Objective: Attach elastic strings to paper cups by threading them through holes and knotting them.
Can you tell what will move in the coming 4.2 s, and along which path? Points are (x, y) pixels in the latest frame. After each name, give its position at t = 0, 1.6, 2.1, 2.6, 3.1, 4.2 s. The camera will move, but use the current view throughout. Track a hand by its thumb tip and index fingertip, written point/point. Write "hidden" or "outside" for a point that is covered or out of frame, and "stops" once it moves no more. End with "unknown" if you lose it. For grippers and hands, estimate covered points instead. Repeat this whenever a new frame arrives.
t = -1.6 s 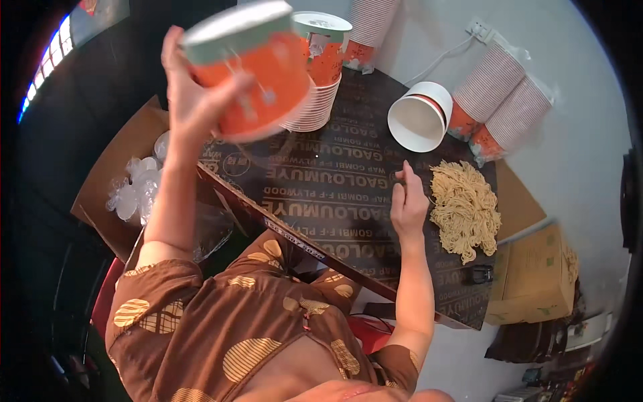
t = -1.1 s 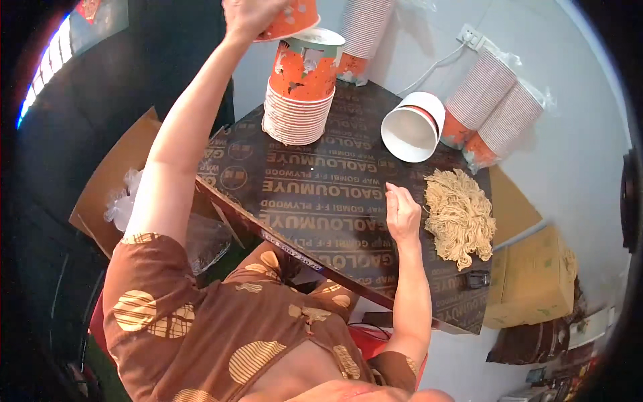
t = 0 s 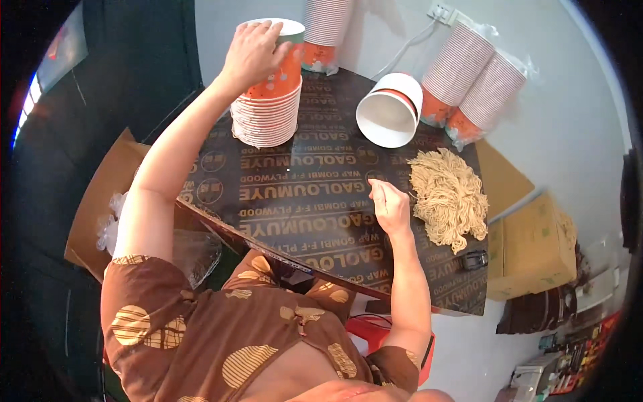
left hand: (285, 45)/(278, 21) outside (260, 391)/outside outside outside (331, 268)/(447, 362)
right hand: (377, 184)/(373, 179) (393, 182)/(389, 187) (380, 181)/(376, 183) (372, 183)/(370, 187) (372, 189)/(371, 191) (373, 190)/(370, 190)

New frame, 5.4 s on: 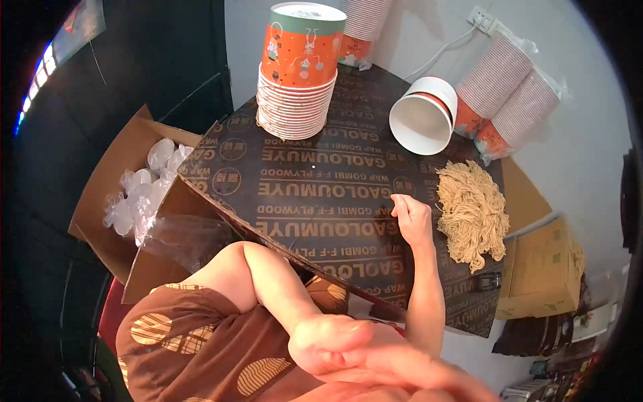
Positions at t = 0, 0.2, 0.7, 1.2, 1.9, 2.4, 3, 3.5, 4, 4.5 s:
left hand: (370, 328)/outside (352, 331)/outside (400, 360)/outside unknown

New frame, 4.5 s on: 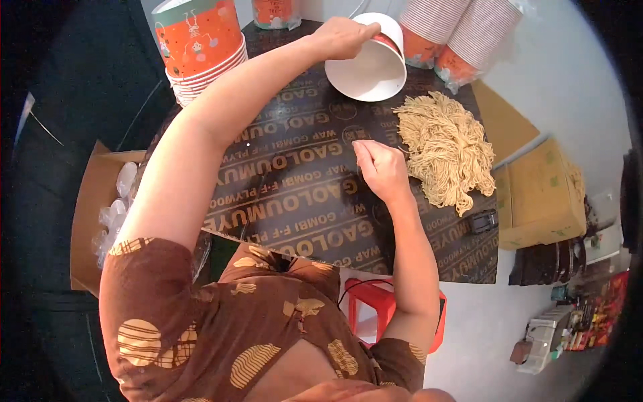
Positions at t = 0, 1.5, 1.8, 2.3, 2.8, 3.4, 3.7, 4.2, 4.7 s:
orange paper cup with green base: (366, 66) (321, 108) (327, 105) (319, 102) (315, 102) (315, 102) (315, 102) (322, 103) (326, 105)
tan elastic string: hidden hidden hidden (386, 155) (354, 160) (345, 147) (357, 147) stops
left hand: (357, 39)/(371, 34) (253, 64)/(262, 55) (279, 112)/(293, 93) (304, 116)/(306, 109) (333, 165)/(337, 143) (328, 138)/(323, 137) (308, 105)/(305, 97) (313, 119)/(307, 112) (318, 125)/(313, 118)
right hand: (358, 145)/(357, 146) (413, 149)/(414, 143) (404, 137)/(405, 132) (346, 150)/(352, 137) (344, 146)/(354, 131) (345, 147)/(345, 149) (352, 146)/(357, 154) (354, 146)/(360, 156) (358, 144)/(360, 153)

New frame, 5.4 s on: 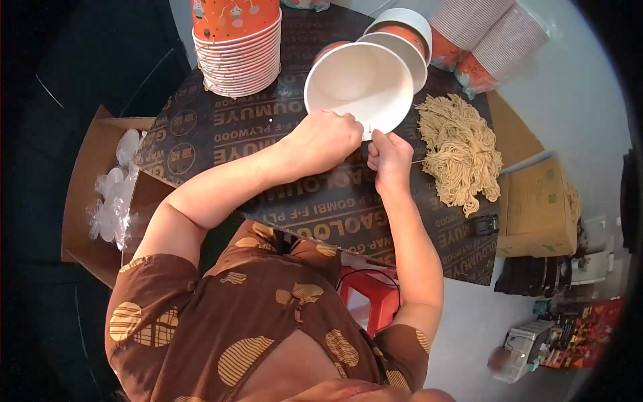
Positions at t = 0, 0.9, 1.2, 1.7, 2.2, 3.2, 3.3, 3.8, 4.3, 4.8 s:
orange paper cup with green base: (358, 88) (341, 96) (342, 95) (349, 97) (351, 99) (347, 95) (349, 95) (346, 94) (344, 92) (348, 88)
tan elastic string: (397, 159) (402, 163) (403, 163) (386, 150) (360, 171) (346, 209) stops
left hand: (342, 139)/(342, 134) (355, 132)/(354, 138) (362, 128)/(362, 132) (365, 142)/(361, 144) (368, 140)/(361, 139) (363, 139)/(361, 139) (364, 137)/(362, 138) (361, 137)/(360, 136) (360, 140)/(360, 137) (359, 130)/(358, 125)
right hand: (375, 129)/(374, 143) (370, 134)/(372, 144) (368, 135)/(371, 144) (378, 143)/(376, 152) (369, 160)/(363, 169) (369, 137)/(368, 136) (370, 138)/(369, 137) (369, 141)/(369, 137) (372, 133)/(371, 129) (372, 132)/(372, 125)

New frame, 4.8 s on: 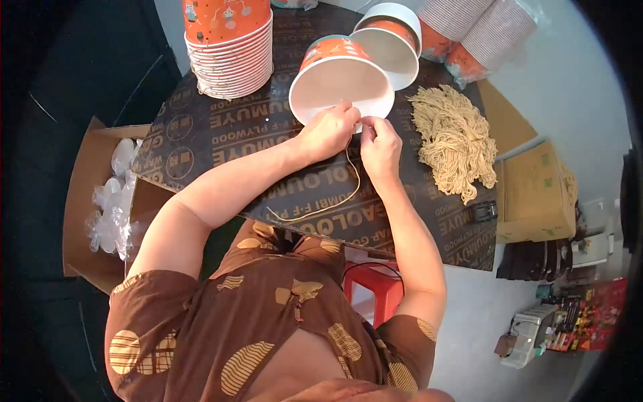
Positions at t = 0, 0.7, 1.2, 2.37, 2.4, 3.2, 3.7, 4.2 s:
tan elastic string: (345, 200) (345, 200) (345, 200) (336, 190) (335, 189) (377, 165) (376, 166) (382, 162)
left hand: (353, 125)/(352, 120) (353, 126)/(352, 121) (349, 124)/(348, 126) (359, 127)/(351, 135) stops
right hand: (366, 126)/(365, 119) (361, 131)/(361, 124) (360, 135)/(365, 134) (371, 138)/(375, 140) (367, 138)/(373, 142) (374, 141)/(380, 141) (365, 138)/(366, 139) (376, 139)/(381, 139)

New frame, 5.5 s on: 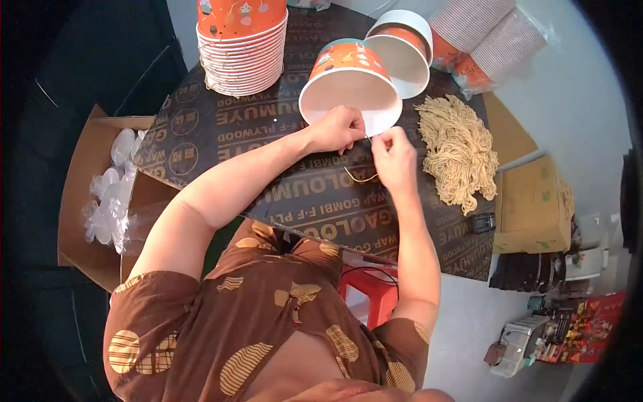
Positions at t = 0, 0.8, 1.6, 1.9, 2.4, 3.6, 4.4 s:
right hand: (378, 137)/(386, 138) (367, 138)/(371, 133) (369, 133)/(370, 131) (368, 133)/(370, 131) (369, 133)/(370, 132) (365, 136)/(366, 133) (365, 133)/(365, 133)

